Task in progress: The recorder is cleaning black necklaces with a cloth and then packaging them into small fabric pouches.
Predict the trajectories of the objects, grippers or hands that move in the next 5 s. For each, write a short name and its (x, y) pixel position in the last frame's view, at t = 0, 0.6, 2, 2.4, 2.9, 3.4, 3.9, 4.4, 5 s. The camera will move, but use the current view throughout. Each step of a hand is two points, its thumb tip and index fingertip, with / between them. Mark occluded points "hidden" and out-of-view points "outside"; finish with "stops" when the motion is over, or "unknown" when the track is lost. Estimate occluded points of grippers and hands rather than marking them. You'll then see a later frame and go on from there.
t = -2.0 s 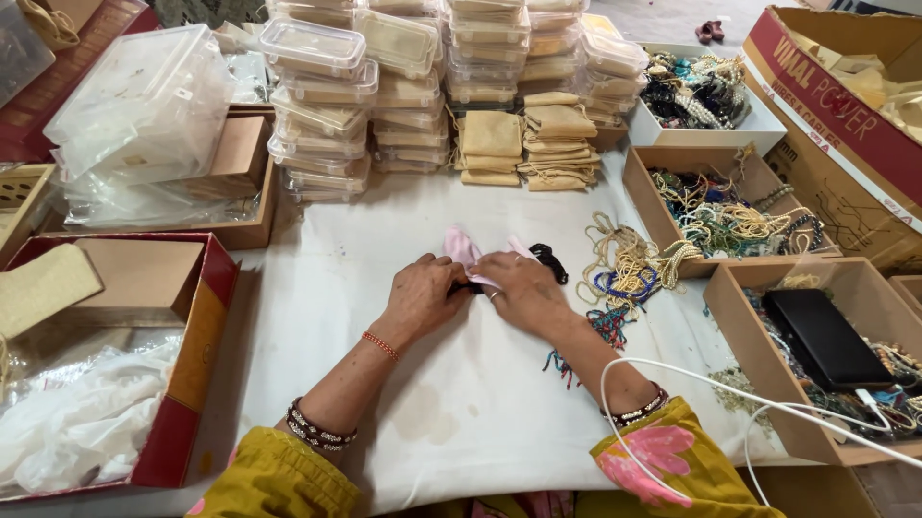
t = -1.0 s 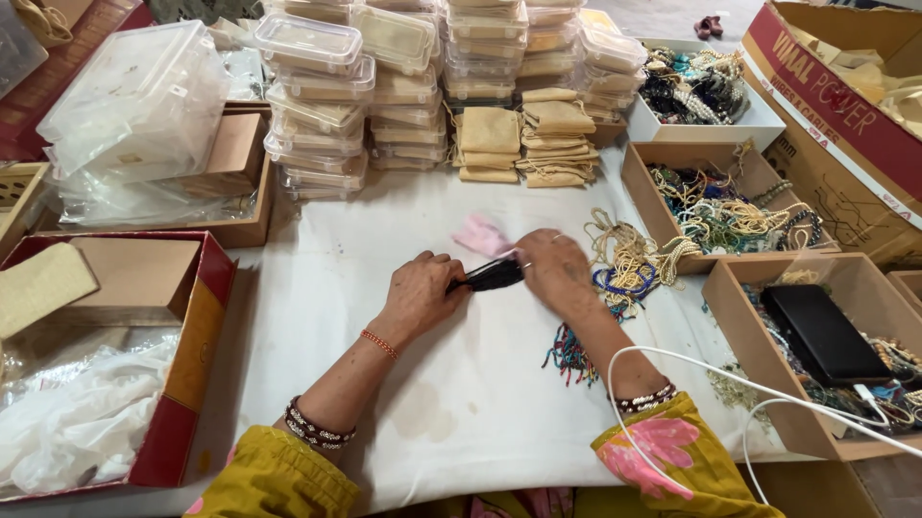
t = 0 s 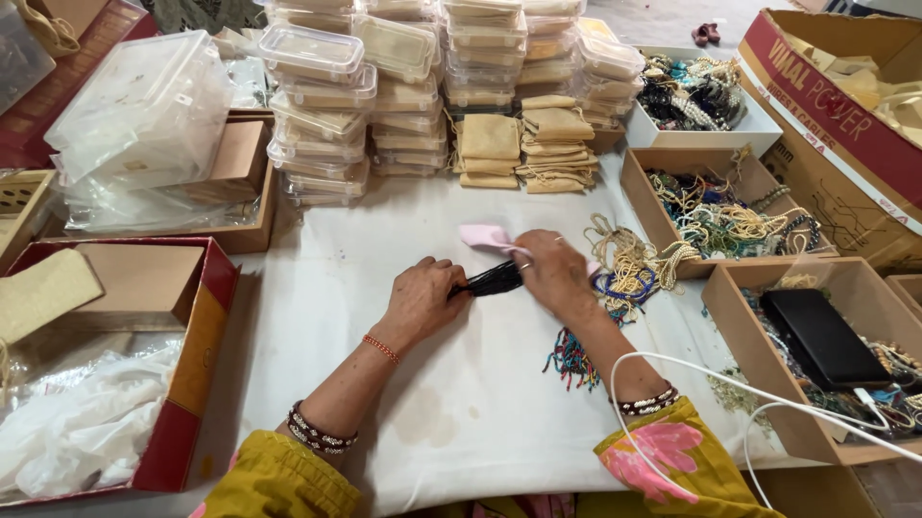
pink cloth: (497, 239) (502, 239) (528, 231) (495, 257) (505, 240) (513, 246) (488, 264) (496, 246) (517, 241)
right hand: (516, 256)/(517, 247) (532, 254)/(532, 247) (558, 249)/(555, 242) (497, 285)/(479, 274) (540, 252)/(513, 238) (547, 257)/(531, 251) (515, 277)/(492, 268) (521, 256)/(507, 246) (551, 250)/(539, 242)

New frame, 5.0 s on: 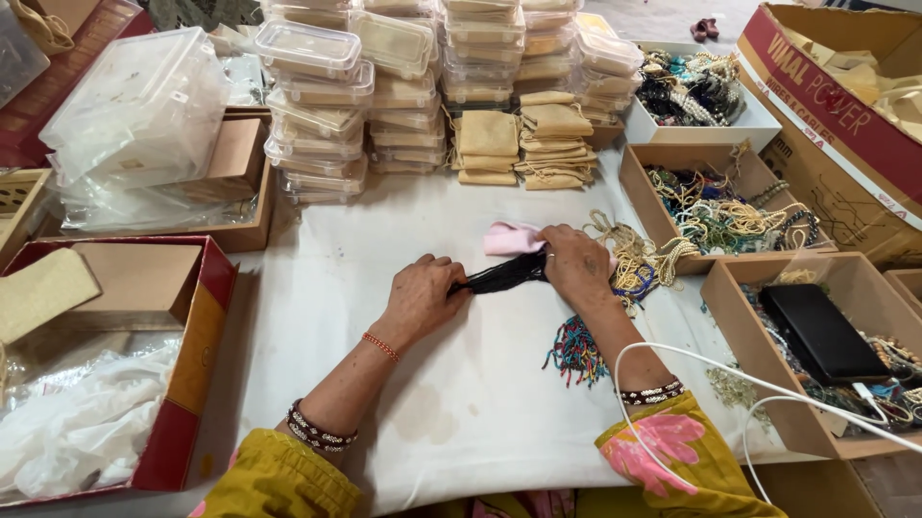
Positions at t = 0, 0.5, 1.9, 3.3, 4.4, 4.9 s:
pink cloth: (516, 239) (493, 257) (487, 254) (488, 256) (579, 228) (598, 256)
black beaded necklace: (507, 273) (494, 282) (486, 282) (488, 284) (509, 272) (491, 275)
left hand: (466, 293)/(457, 288) (466, 294)/(458, 287) (464, 294)/(460, 283) (465, 295)/(459, 285) (471, 294)/(459, 262) (455, 288)/(451, 279)
right hand: (550, 247)/(537, 239) (514, 265)/(503, 262) (499, 270)/(495, 265) (505, 269)/(505, 263) (557, 235)/(563, 217) (476, 286)/(478, 262)

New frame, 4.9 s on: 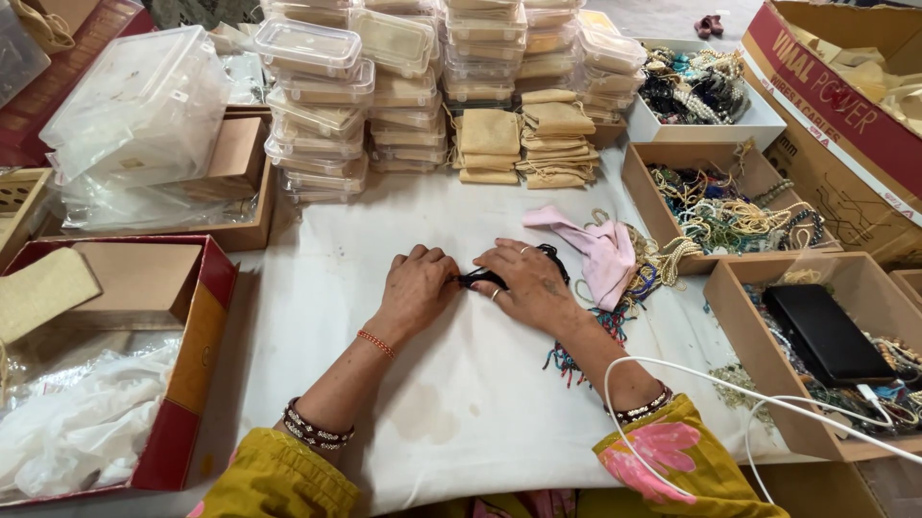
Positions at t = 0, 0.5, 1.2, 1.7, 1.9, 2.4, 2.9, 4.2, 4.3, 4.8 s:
black beaded necklace: (493, 275) (541, 263) (490, 265) (464, 284) (477, 281) (506, 261) (486, 250) (451, 277) stops
left hand: (457, 288)/(452, 279) (473, 283)/(463, 282) (457, 265)/(464, 257) (489, 294)/(483, 248) (499, 304)/(487, 315) (494, 295)/(498, 298) (452, 258)/(460, 258) (424, 243)/(465, 252) (426, 244)/(465, 255) (434, 246)/(465, 260)
right hand: (478, 286)/(480, 262) (473, 294)/(474, 272) (485, 274)/(483, 259) (474, 278)/(470, 263) (479, 278)/(472, 264) (550, 212)/(535, 215) (534, 222)/(525, 221) (469, 286)/(459, 266) (465, 288)/(452, 265) (459, 292)/(448, 257)

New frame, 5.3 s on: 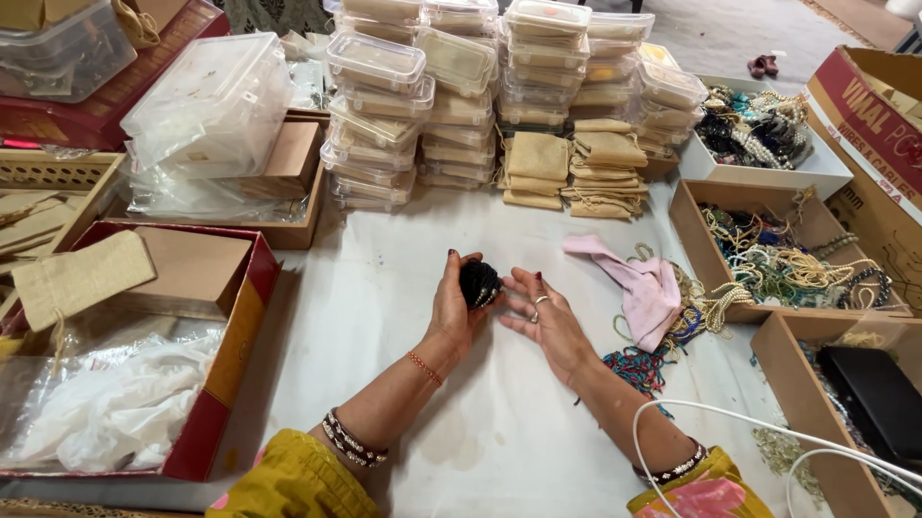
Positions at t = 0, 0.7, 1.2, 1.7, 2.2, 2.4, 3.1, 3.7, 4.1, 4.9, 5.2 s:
black beaded necklace: (478, 283) (529, 297) (548, 290) (538, 284) (526, 284) stops
left hand: (451, 253)/(482, 258) (494, 271)/(494, 246) (502, 283)/(495, 255) (494, 301)/(491, 272) (161, 197)/(170, 192) outside outside outside outside outside outside
right hand: (537, 275)/(512, 272) (546, 270)/(523, 275) (542, 282)/(538, 271) (532, 276)/(526, 266) (517, 278)/(512, 266) (519, 279)/(513, 270) stops

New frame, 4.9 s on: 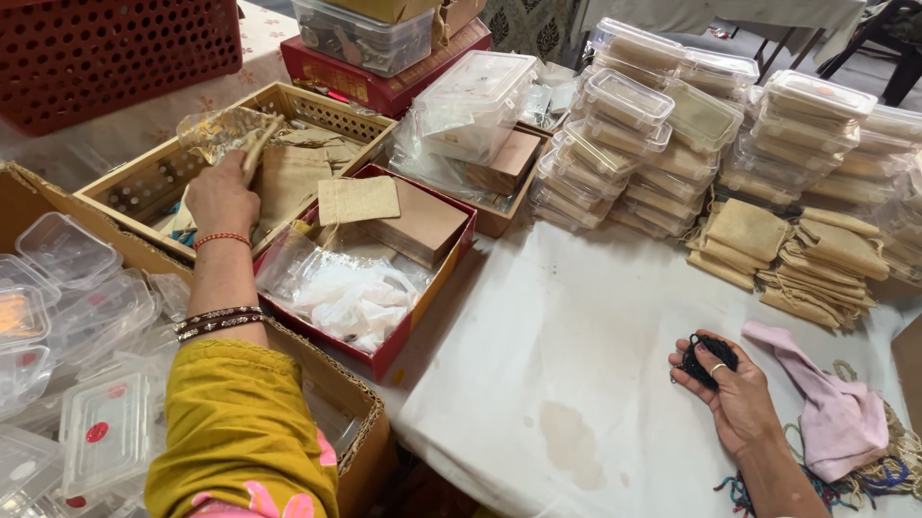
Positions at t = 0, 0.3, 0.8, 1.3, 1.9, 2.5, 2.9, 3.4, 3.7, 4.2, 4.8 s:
beige drawstring pouch: hidden hidden hidden hidden hidden hidden hidden (212, 169) (272, 163) (588, 252) (619, 291)
bunch of beige fabric pouches: (267, 155) (200, 93) (254, 165) (255, 166) (246, 123) (215, 172) (240, 176) (293, 178) stops
left hand: (246, 198)/(245, 165) (203, 142)/(179, 104) (285, 209)/(261, 180) (277, 223)/(263, 172) (213, 142)/(208, 131) (174, 164)/(182, 154) (222, 161)/(206, 153) (251, 198)/(229, 194) (243, 135)/(244, 137) (590, 189)/(594, 188) (625, 283)/(632, 243)

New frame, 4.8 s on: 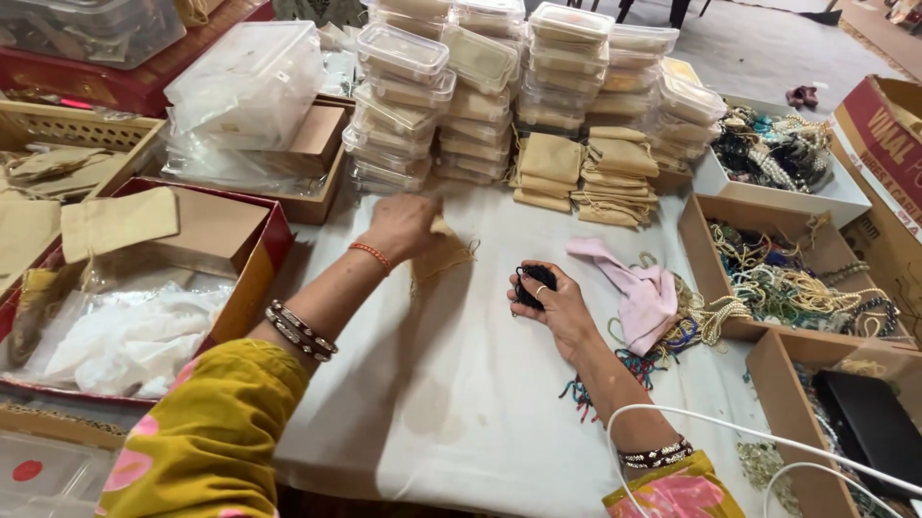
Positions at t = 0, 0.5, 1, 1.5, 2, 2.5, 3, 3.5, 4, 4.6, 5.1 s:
black beaded necklace: (534, 285) (524, 281) (526, 280) (527, 268) (500, 280) (489, 282) (495, 284) (497, 280) (530, 281) (479, 251) hidden
beige drawstring pouch: (436, 248) (404, 226) (403, 223) (439, 252) (428, 267) (426, 272) (430, 269) (443, 257) (476, 251) (474, 261) (485, 271)
left hand: (438, 239)/(433, 199) (456, 256)/(437, 253) (443, 258)/(436, 237) (488, 283)/(496, 272) (484, 298)/(487, 258) (481, 292)/(482, 256) (485, 292)/(489, 254) (488, 293)/(496, 248) (506, 307)/(521, 267) (467, 259)/(480, 218) (457, 271)/(504, 239)
right hand: (526, 278)/(522, 268) (516, 273)/(512, 264) (517, 272)/(515, 264) (526, 257)/(520, 243) (500, 292)/(502, 251) (497, 274)/(486, 259) (499, 285)/(500, 265) (499, 280)/(500, 258) (513, 278)/(527, 260) (530, 255)/(532, 247) (517, 267)/(512, 247)

